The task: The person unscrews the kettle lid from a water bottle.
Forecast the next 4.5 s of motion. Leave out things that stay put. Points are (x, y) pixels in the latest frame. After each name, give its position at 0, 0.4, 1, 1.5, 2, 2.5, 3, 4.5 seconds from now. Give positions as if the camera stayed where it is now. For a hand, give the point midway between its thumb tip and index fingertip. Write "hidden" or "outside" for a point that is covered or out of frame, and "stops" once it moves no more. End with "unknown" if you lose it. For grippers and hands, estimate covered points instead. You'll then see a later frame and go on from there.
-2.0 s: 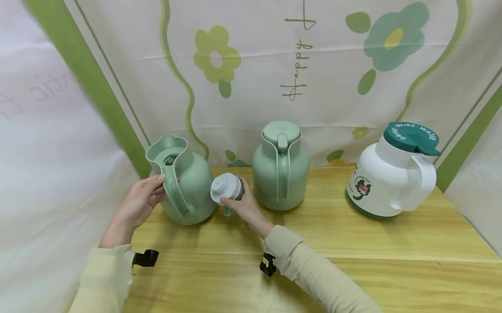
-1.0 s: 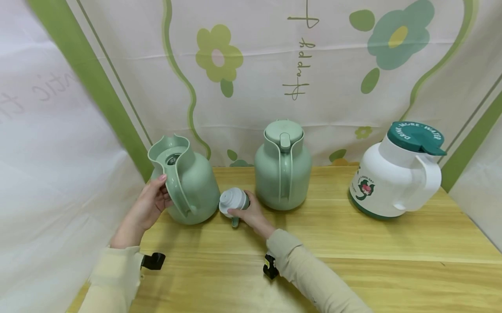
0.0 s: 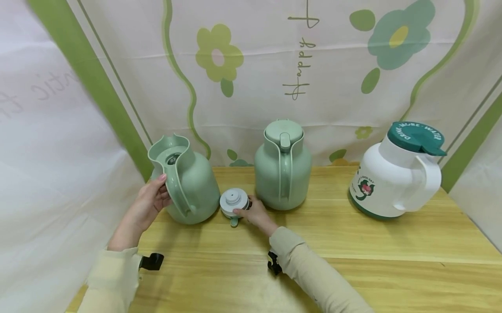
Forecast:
left hand: (168, 180) (154, 170) (173, 166) (233, 178) (271, 174) (278, 165) (284, 161) (281, 171)
right hand: (240, 203) (242, 202) (231, 185) (276, 133) (288, 127) (286, 131) stops

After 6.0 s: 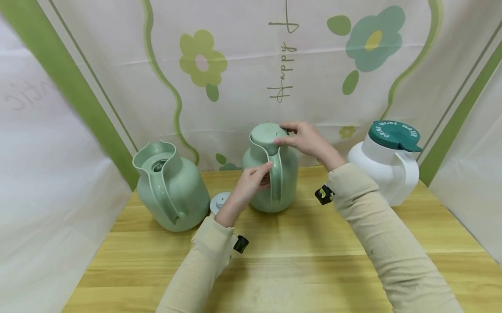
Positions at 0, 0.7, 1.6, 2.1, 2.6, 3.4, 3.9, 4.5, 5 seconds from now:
right hand: (278, 133) (269, 134) (271, 134) (269, 136) (272, 133) (271, 135) (272, 131) (268, 133) (269, 130)

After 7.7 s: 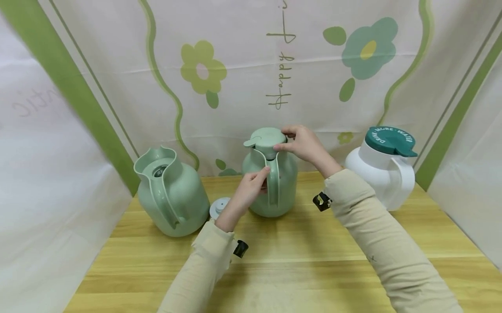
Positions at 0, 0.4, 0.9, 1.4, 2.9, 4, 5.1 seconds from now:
right hand: (278, 139) (271, 139) (273, 138) (271, 133) (269, 139) (282, 138) (268, 135)

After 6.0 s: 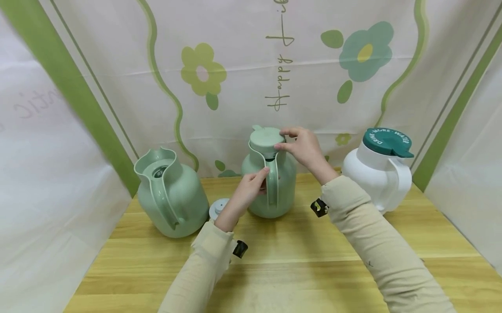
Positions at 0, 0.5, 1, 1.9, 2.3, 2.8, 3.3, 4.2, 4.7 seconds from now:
green and white kettle lid: (267, 140) (266, 140) (266, 139) (267, 139) (267, 140) (266, 139) (266, 139) (266, 137) (272, 128)
right hand: (278, 139) (283, 138) (277, 136) (280, 139) (279, 135) (267, 132) (264, 135) (266, 132) (280, 120)

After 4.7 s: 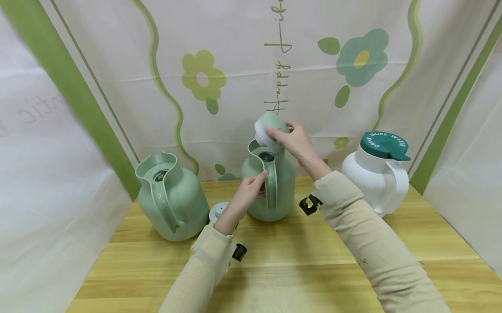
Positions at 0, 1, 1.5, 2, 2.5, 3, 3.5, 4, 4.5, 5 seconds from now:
green and white kettle lid: (271, 132) (312, 163) (312, 170) (313, 177) (311, 191) (309, 200) stops
right hand: (279, 124) (320, 159) (317, 169) (313, 179) (315, 188) (314, 199) (318, 197) (318, 197) (318, 201) (318, 205)

